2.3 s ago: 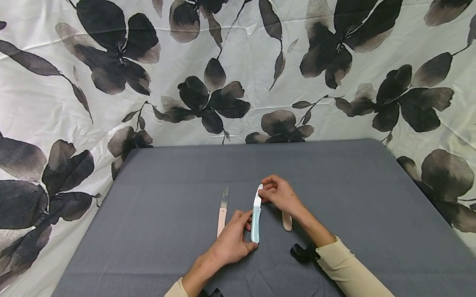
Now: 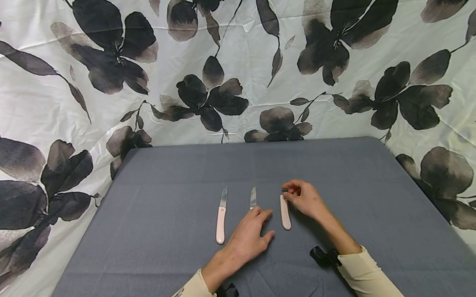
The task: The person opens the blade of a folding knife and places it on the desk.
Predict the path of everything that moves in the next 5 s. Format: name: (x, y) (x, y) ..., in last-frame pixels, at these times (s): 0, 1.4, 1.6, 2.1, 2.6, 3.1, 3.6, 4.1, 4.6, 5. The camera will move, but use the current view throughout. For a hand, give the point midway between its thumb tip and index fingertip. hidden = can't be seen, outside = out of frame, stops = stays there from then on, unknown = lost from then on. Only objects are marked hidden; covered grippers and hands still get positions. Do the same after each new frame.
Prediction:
pink folding knife: (285, 212) (286, 211) (285, 212) (284, 213) (283, 203) (285, 201) (282, 201) (282, 202) (281, 205) (280, 207)
left hand: (279, 223) (288, 222) (291, 223) (291, 221) (291, 213) (291, 207) (287, 201) (287, 202) (285, 204) (284, 207)

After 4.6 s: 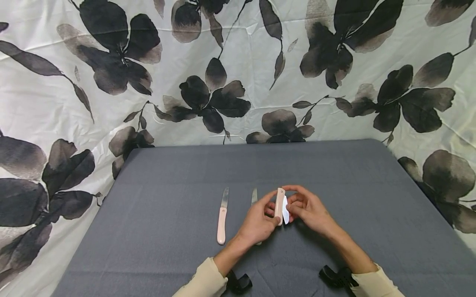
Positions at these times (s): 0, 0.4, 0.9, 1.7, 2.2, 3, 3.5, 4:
right hand: (290, 199) (291, 202) (292, 200) (295, 201) (296, 203) (298, 205) stops

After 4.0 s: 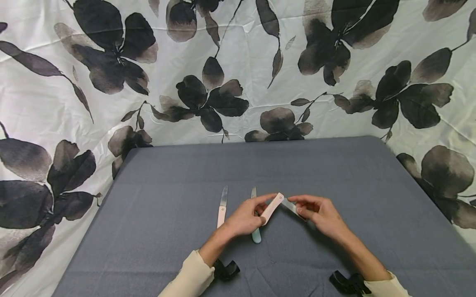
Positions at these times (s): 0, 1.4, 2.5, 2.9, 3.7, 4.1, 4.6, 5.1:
pink folding knife: (278, 202) (281, 210) (281, 213) (281, 215) (282, 219) (281, 220) (281, 223) (283, 215)
left hand: (277, 208) (279, 217) (278, 219) (277, 220) (277, 221) (276, 222) (274, 224) (283, 220)
right hand: (298, 205) (303, 209) (303, 210) (302, 212) (303, 213) (302, 214) (301, 216) (308, 194)

